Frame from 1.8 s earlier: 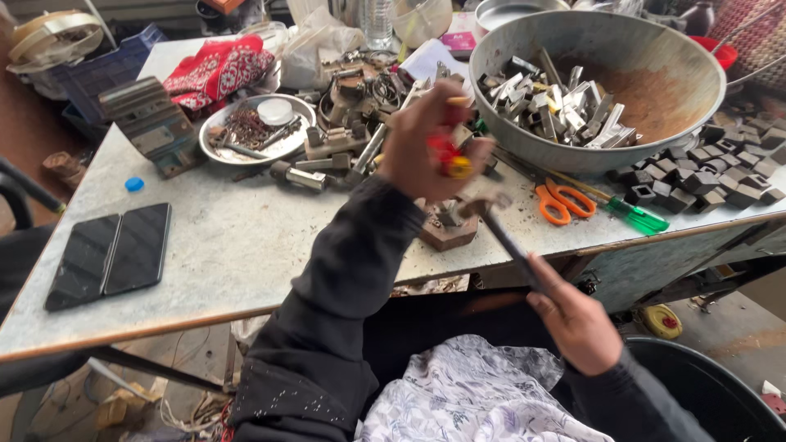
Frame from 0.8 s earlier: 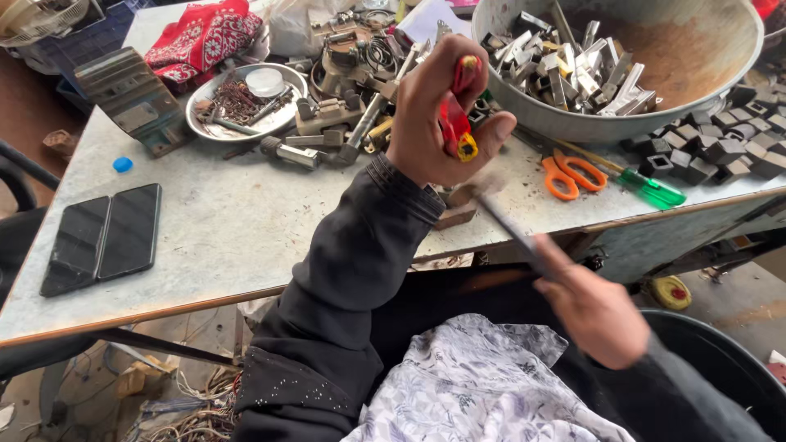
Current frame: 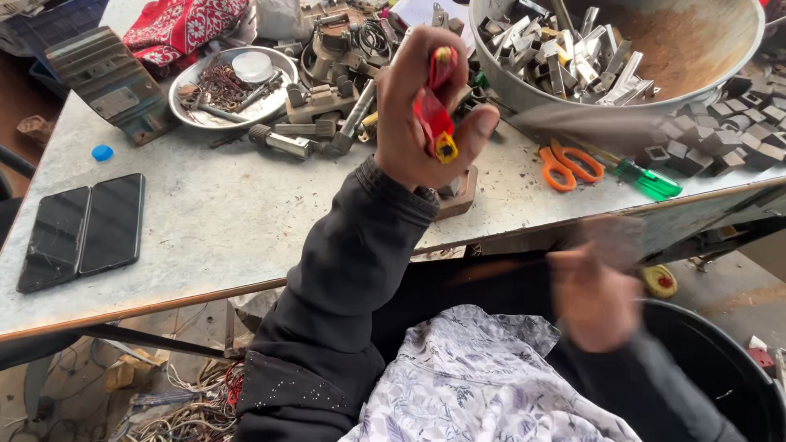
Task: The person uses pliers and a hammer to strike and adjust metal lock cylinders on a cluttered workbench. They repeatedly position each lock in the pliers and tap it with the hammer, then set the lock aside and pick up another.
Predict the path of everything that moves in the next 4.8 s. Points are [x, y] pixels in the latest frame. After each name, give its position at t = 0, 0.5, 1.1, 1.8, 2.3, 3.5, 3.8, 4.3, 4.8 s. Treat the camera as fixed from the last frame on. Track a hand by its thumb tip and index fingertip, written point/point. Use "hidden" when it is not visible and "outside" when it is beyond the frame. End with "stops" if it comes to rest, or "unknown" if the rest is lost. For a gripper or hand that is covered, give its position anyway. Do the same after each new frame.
red-handled pliers: [434, 113] [420, 120] [353, 132] [388, 123] [384, 99] [400, 88] [389, 85] [368, 93] [364, 95]
claw hammer: [614, 184] [696, 169] [514, 201] [511, 209] [514, 168] [539, 214] stops
silver metal lock bar: hidden hidden [442, 152] [453, 142] [452, 133] [469, 128] [463, 123] [469, 137] [470, 133]
dark square end cap: [450, 189] [449, 188] [449, 187] [451, 182] [451, 175] [467, 180] [469, 178] [496, 170] [499, 167]
left hand: [496, 100]/[460, 63] [483, 108]/[445, 87] [386, 111]/[353, 90] [343, 110]/[331, 103] [327, 77]/[326, 76] [354, 76]/[363, 61] [346, 78]/[351, 55] [317, 85]/[324, 55] [310, 87]/[321, 62]
right hand: [566, 248]/[555, 247] [570, 253]/[602, 198] [523, 255]/[531, 210] [519, 260]/[530, 217] [534, 201]/[531, 173] [461, 184]/[466, 150] [465, 183]/[467, 152] [483, 175]/[487, 153] [484, 171]/[491, 150]

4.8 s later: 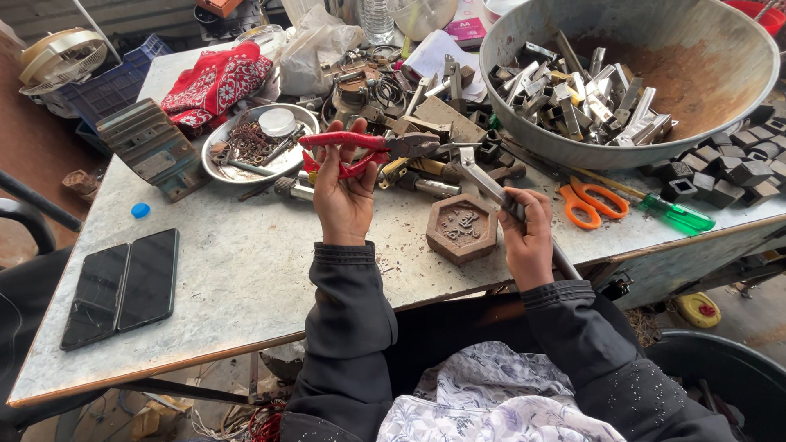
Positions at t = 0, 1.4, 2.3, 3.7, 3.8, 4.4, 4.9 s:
red-handled pliers: [378, 149] [385, 153] [378, 215] [380, 226] [387, 231] [403, 243] [394, 235]
silver metal lock bar: [483, 179] [475, 183] [458, 202] [466, 204] [468, 208] [482, 192] [470, 195]
dark square end cap: [515, 209] [510, 214] [500, 216] [523, 208] [527, 207] [536, 172] [519, 177]
left hand: [327, 146]/[337, 121] [335, 147]/[350, 125] [339, 161]/[365, 160] [353, 231]/[371, 219] [366, 240]/[381, 225] [399, 284]/[405, 243] [390, 261]/[373, 225]
right hand: [499, 213]/[505, 192] [490, 219]/[501, 196] [481, 223]/[483, 206] [513, 202]/[514, 191] [517, 199]/[519, 189] [529, 167]/[528, 156] [509, 181]/[512, 154]

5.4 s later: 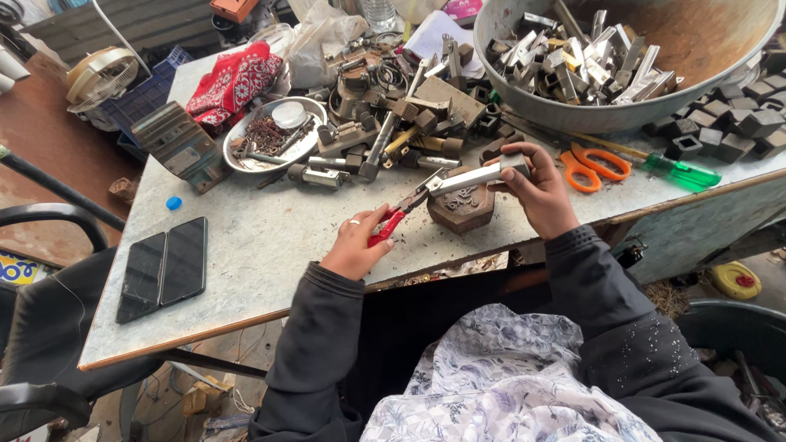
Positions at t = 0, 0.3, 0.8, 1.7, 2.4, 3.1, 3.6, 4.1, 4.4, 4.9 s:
red-handled pliers: [399, 212] [400, 211] [383, 209] [352, 226] [354, 222] stops
claw hammer: [494, 152] [494, 152] [516, 196] [508, 205] [457, 259] [475, 261] [473, 251] [482, 245] [490, 238] [501, 240]
silver metal lock bar: [468, 178] [465, 186] [453, 181] [419, 193] stops
dark square end cap: [513, 166] [514, 178] [501, 170] [463, 182] stops
left hand: [391, 244]/[385, 207] [392, 229]/[380, 209] [375, 229]/[364, 208] [350, 245]/[340, 222] [349, 242]/[340, 219] [346, 239]/[339, 220] [348, 240]/[341, 219] [349, 240]/[341, 218] [350, 234]/[344, 218] [351, 233]/[344, 216]
right hand: [508, 169]/[506, 151] [501, 187]/[504, 154] [549, 229]/[540, 193] [590, 273]/[609, 216] [523, 299]/[520, 250] [517, 304]/[520, 254] stops

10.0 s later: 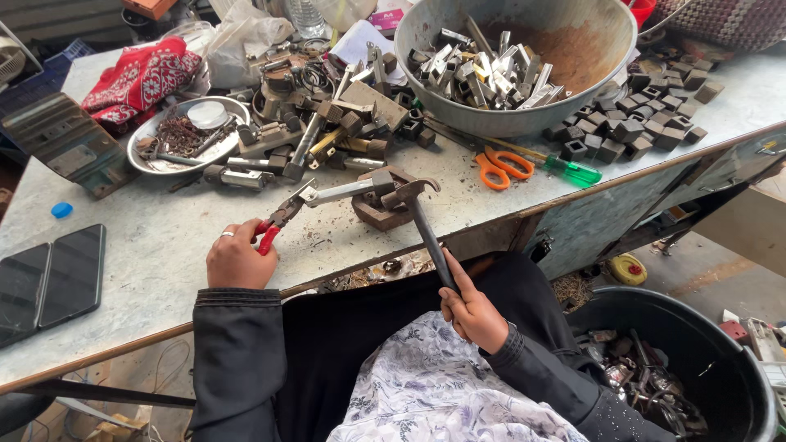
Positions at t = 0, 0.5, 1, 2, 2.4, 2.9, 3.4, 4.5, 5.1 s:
claw hammer: [425, 232] [423, 240] [426, 239] [423, 238] [422, 237] [424, 237] [679, 76] [453, 219] [635, 194]
right hand: [443, 294]/[446, 251] [439, 295]/[441, 259] [437, 300]/[437, 264] [435, 302]/[435, 267] [434, 302]/[435, 268] [439, 298]/[431, 270] [644, 152]/[628, 158] [466, 273]/[472, 232] [525, 250]/[533, 207]

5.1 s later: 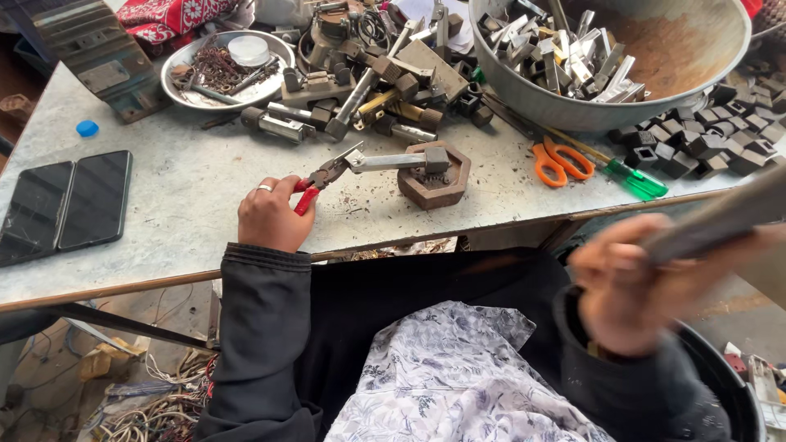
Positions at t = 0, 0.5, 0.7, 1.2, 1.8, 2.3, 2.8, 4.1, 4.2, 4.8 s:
claw hammer: [725, 215] [648, 207] [728, 265] [622, 137] [780, 128] [763, 234] [438, 220] [514, 167] [508, 172] [473, 135]
dark square end cap: [436, 160] [437, 164] [438, 160] [436, 155] [439, 157] [437, 163] [436, 154] [483, 166] [483, 166] hidden
right hand: [578, 253]/[599, 209] [647, 237]/[617, 201] [565, 257]/[582, 207] [584, 260]/[633, 195] [751, 206]/[739, 194] [659, 257]/[641, 256] [475, 287]/[456, 249] [527, 221]/[530, 185] [520, 213]/[527, 182] [454, 187]/[453, 149]

